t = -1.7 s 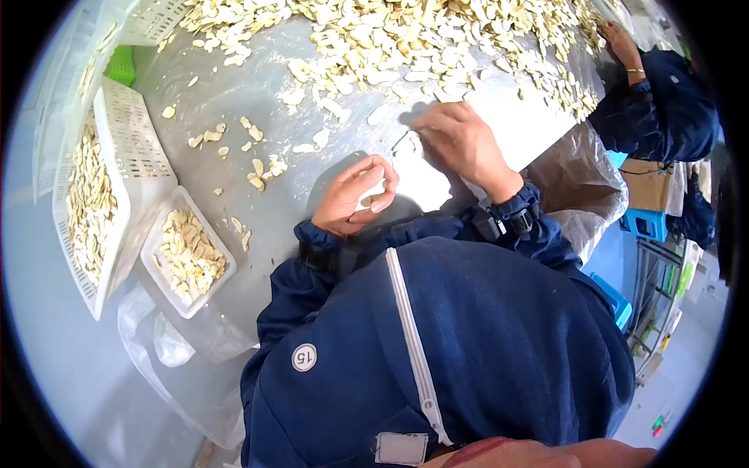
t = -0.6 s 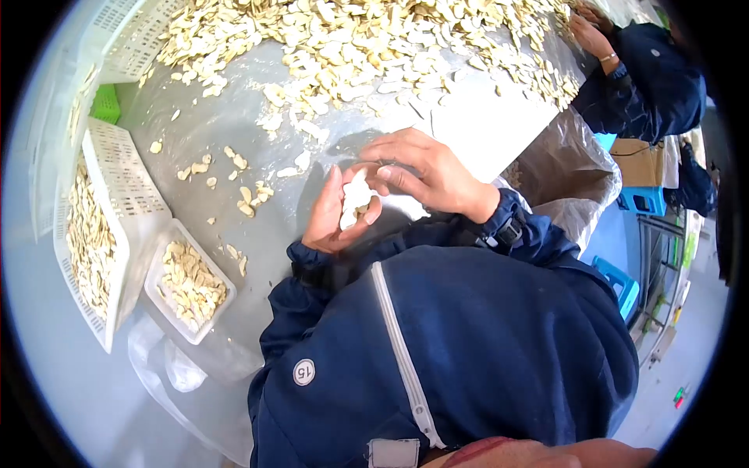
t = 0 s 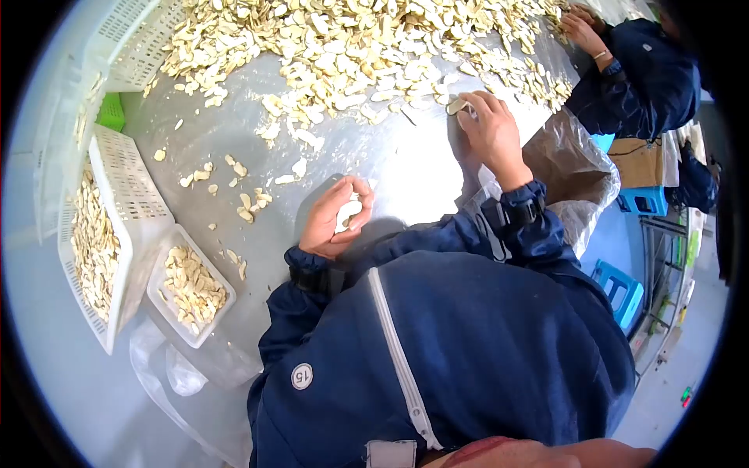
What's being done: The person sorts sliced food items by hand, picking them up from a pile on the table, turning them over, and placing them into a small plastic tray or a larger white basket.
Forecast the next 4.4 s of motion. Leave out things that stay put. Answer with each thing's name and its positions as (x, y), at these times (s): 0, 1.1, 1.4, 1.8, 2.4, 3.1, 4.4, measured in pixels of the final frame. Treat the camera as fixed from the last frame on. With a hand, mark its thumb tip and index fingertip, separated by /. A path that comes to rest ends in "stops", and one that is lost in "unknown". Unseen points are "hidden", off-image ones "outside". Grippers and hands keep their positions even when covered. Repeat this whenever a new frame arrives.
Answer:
left hand: (346, 183)/(362, 191) (348, 183)/(365, 193) (348, 183)/(363, 192) (351, 184)/(367, 195) (346, 196)/(360, 207) (355, 193)/(368, 203) (366, 228)/(371, 234)
right hand: (463, 114)/(465, 99) (495, 108)/(491, 83) (399, 174)/(385, 157) (438, 133)/(429, 123) (392, 123)/(389, 113) (313, 125)/(304, 118) (198, 261)/(174, 244)

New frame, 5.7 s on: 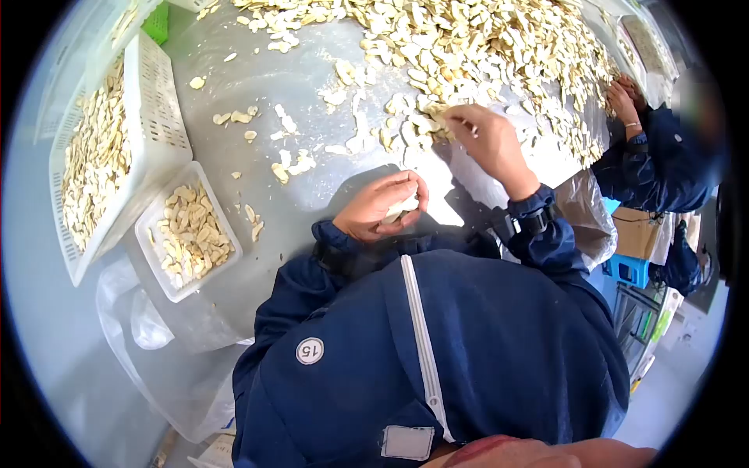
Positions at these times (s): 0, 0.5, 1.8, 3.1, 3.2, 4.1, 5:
left hand: (413, 185)/(424, 198) (410, 181)/(421, 194) (407, 177)/(411, 185) (402, 169)/(414, 184) (400, 165)/(417, 182) (404, 170)/(413, 186) (408, 173)/(422, 192)
right hand: (452, 124)/(448, 114) (436, 133)/(433, 115) (538, 157)/(541, 150) (510, 135)/(506, 125) (493, 141)/(487, 130) (462, 93)/(459, 70) (454, 77)/(454, 73)

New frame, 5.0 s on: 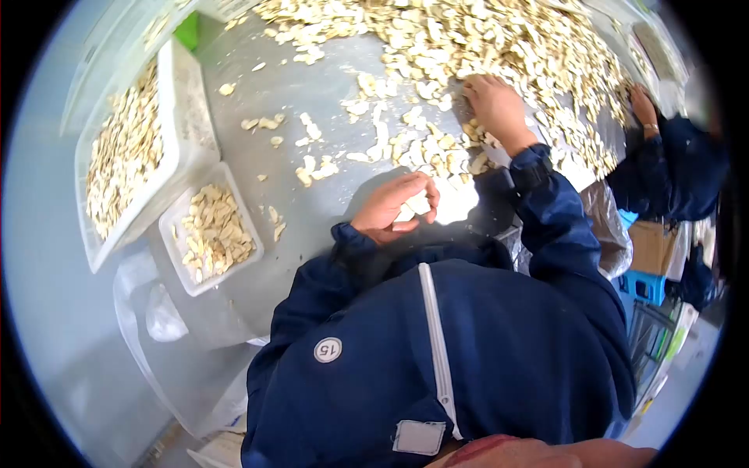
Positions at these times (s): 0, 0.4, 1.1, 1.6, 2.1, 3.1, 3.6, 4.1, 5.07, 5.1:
small yellowish slice: hidden hidden hidden hidden hidden hidden hidden hidden (446, 139) (463, 134)
left hand: (424, 179)/(437, 198) (420, 193)/(430, 200) (420, 177)/(427, 193) (421, 177)/(430, 193) (420, 178)/(428, 192) (424, 192)/(435, 204) (429, 194)/(434, 210) (426, 186)/(433, 203) (418, 181)/(424, 201) (418, 181)/(425, 201)
right hand: (469, 89)/(469, 86) (309, 165)/(282, 135) (502, 140)/(502, 123) (530, 139)/(530, 125) (509, 162)/(504, 153) (427, 138)/(412, 122) (476, 151)/(466, 136) (501, 148)/(500, 141) (456, 161)/(452, 146) (469, 155)/(466, 141)

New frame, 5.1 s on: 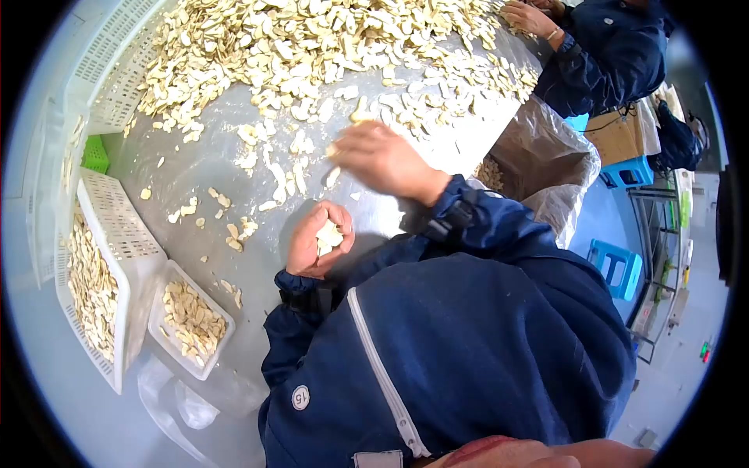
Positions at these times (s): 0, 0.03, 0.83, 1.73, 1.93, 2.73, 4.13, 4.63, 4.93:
small yellowish slice: (332, 151) (347, 137) hidden hidden hidden hidden hidden hidden hidden
left hand: (319, 206)/(334, 222) (319, 206)/(335, 221) (319, 205)/(333, 221) (321, 204)/(335, 220) (323, 204)/(338, 219) (323, 204)/(336, 220) (324, 203)/(341, 219) (325, 221)/(341, 233) (333, 230)/(335, 236)
right hand: (352, 166)/(340, 154) (362, 154)/(353, 142) (426, 124)/(418, 107) (443, 118)/(442, 107) (443, 122)/(442, 112) (448, 126)/(439, 112) (504, 124)/(507, 111) (387, 99)/(376, 85) (290, 91)/(281, 76)

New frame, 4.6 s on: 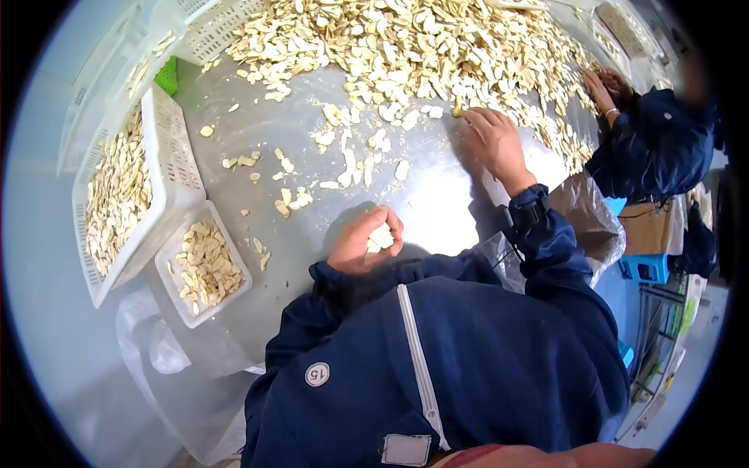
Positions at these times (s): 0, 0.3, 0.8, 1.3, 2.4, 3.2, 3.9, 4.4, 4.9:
right hand: (469, 129)/(463, 114) (387, 91)/(382, 74) (434, 144)/(426, 130) (439, 154)/(433, 142) (351, 154)/(346, 145) (465, 163)/(461, 154) (457, 160)/(448, 145) (452, 163)/(450, 159) (441, 164)/(436, 154)

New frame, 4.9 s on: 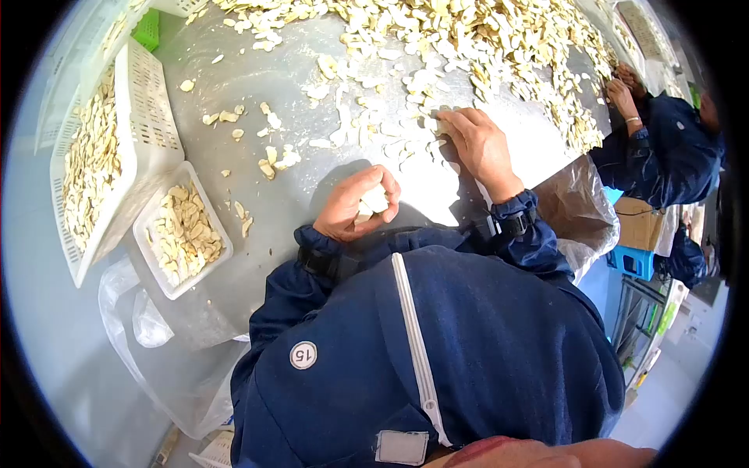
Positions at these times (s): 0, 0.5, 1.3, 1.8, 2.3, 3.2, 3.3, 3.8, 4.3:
left hand: (375, 169)/(385, 190) (374, 169)/(384, 192) (365, 158)/(393, 176) (362, 156)/(400, 165) (365, 161)/(391, 170) (369, 167)/(387, 176) stops
right hand: (447, 130)/(442, 118) (462, 138)/(450, 128) (401, 154)/(398, 143) (431, 151)/(422, 133) (475, 150)/(469, 139) (396, 165)/(381, 144) (418, 164)/(406, 147) (441, 164)/(441, 143) (531, 137)/(534, 128)

